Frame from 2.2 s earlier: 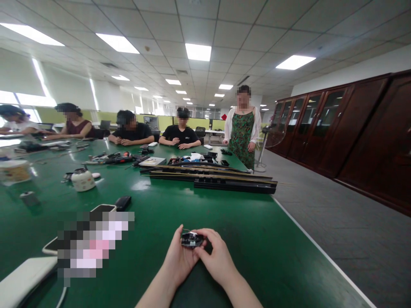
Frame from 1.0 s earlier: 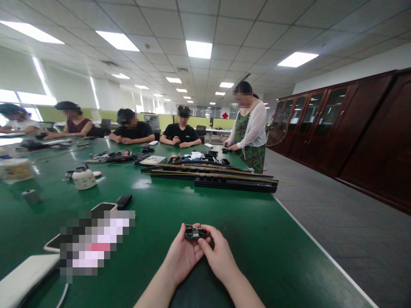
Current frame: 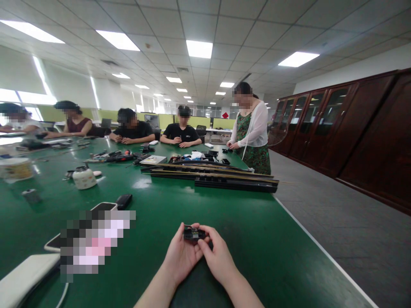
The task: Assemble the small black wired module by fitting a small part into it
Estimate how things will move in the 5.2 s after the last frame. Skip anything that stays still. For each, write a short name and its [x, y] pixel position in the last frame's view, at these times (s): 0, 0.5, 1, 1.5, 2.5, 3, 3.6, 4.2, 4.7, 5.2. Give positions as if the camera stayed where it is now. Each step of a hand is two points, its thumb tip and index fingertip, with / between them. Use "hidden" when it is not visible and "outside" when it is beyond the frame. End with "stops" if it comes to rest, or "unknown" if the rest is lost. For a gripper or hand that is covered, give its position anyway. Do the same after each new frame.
small gray insert part: hidden hidden hidden hidden hidden hidden [207, 225] [214, 222] [218, 219] [219, 220]
right hand: [203, 242]/[198, 228] [202, 244]/[199, 228] [204, 243]/[200, 227] [203, 241]/[200, 227] [201, 247]/[196, 236] [203, 241]/[198, 236] [209, 229]/[208, 222] [215, 224]/[216, 218] [220, 222]/[219, 218] [221, 221]/[219, 219]

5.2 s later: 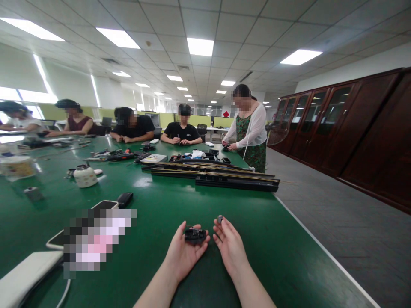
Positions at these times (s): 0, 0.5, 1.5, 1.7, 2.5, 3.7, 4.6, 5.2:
small gray insert part: [220, 219] [220, 219] [210, 223] [204, 227] hidden hidden hidden hidden
right hand: [222, 220]/[221, 218] [221, 220]/[221, 218] [212, 225]/[211, 220] [207, 232]/[206, 225] [200, 246]/[195, 238] [200, 243]/[201, 226] [203, 238]/[201, 226] [202, 238]/[200, 226]

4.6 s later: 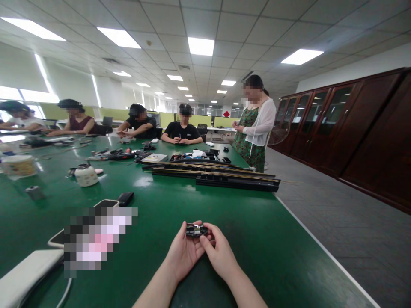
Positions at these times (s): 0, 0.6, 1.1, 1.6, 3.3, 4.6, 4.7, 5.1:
right hand: [203, 237]/[201, 225] [203, 237]/[200, 225] [202, 240]/[200, 226] [203, 240]/[201, 225] [202, 246]/[197, 238] [220, 220]/[220, 216] [222, 220]/[221, 215] [227, 218]/[225, 216]

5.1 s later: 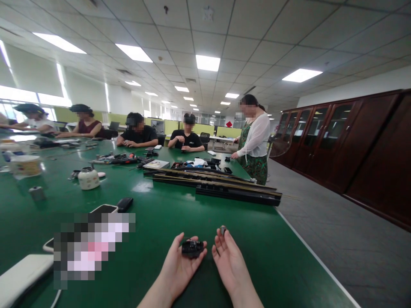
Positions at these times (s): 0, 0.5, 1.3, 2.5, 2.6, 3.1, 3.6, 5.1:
small black wired module: [192, 248] [193, 248] [195, 249] [193, 251] [193, 251] [192, 248] [193, 247] [198, 241]
left hand: [187, 233]/[195, 240] [187, 234]/[196, 239] [190, 234]/[196, 238] [190, 238]/[195, 241] [190, 238]/[196, 241] [188, 235]/[196, 239] [189, 232]/[197, 236] [195, 248]/[196, 235]
right hand: [225, 232]/[224, 229] [227, 231]/[226, 230] [217, 235]/[218, 230] [198, 261]/[194, 252] [199, 261]/[194, 252] [200, 259]/[197, 241] [201, 258]/[198, 241] [205, 251]/[205, 234]

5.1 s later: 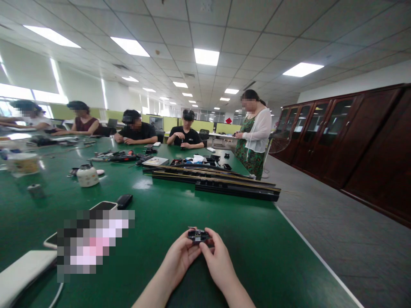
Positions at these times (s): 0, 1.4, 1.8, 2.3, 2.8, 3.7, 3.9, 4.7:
small black wired module: [198, 236] [193, 245] stops
small gray insert part: hidden hidden hidden hidden [210, 230] [219, 225] stops
left hand: [195, 242]/[195, 230] [190, 232]/[197, 235] stops
right hand: [204, 245]/[205, 229] [199, 256]/[193, 244] [200, 254]/[194, 245] [203, 247]/[201, 240] [211, 233]/[212, 226] [223, 228]/[221, 224] stops

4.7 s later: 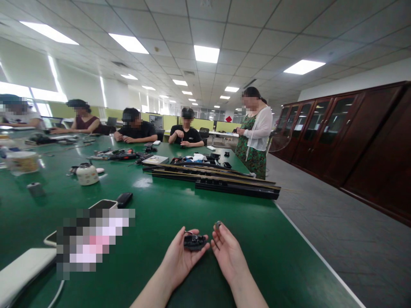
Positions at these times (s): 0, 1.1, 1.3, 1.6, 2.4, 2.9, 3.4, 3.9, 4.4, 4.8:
small black wired module: [195, 241] [192, 244] [193, 244] [194, 244] [195, 247] stops
small gray insert part: [217, 224] hidden hidden hidden hidden hidden hidden hidden [209, 229] [216, 226]
left hand: [189, 228]/[196, 233] [189, 230]/[195, 234] [189, 230]/[195, 234] [190, 229]/[196, 234] [187, 231]/[188, 229] [188, 253]/[192, 236] [187, 260]/[193, 242] [187, 257]/[192, 243] stops
right hand: [221, 226]/[219, 223] [199, 254]/[193, 243] [201, 254]/[193, 242] [203, 255]/[196, 236] [201, 254]/[198, 239] [202, 259]/[196, 244] [200, 262]/[195, 251] [201, 254]/[197, 247] [209, 232]/[211, 226] [220, 227]/[219, 222]

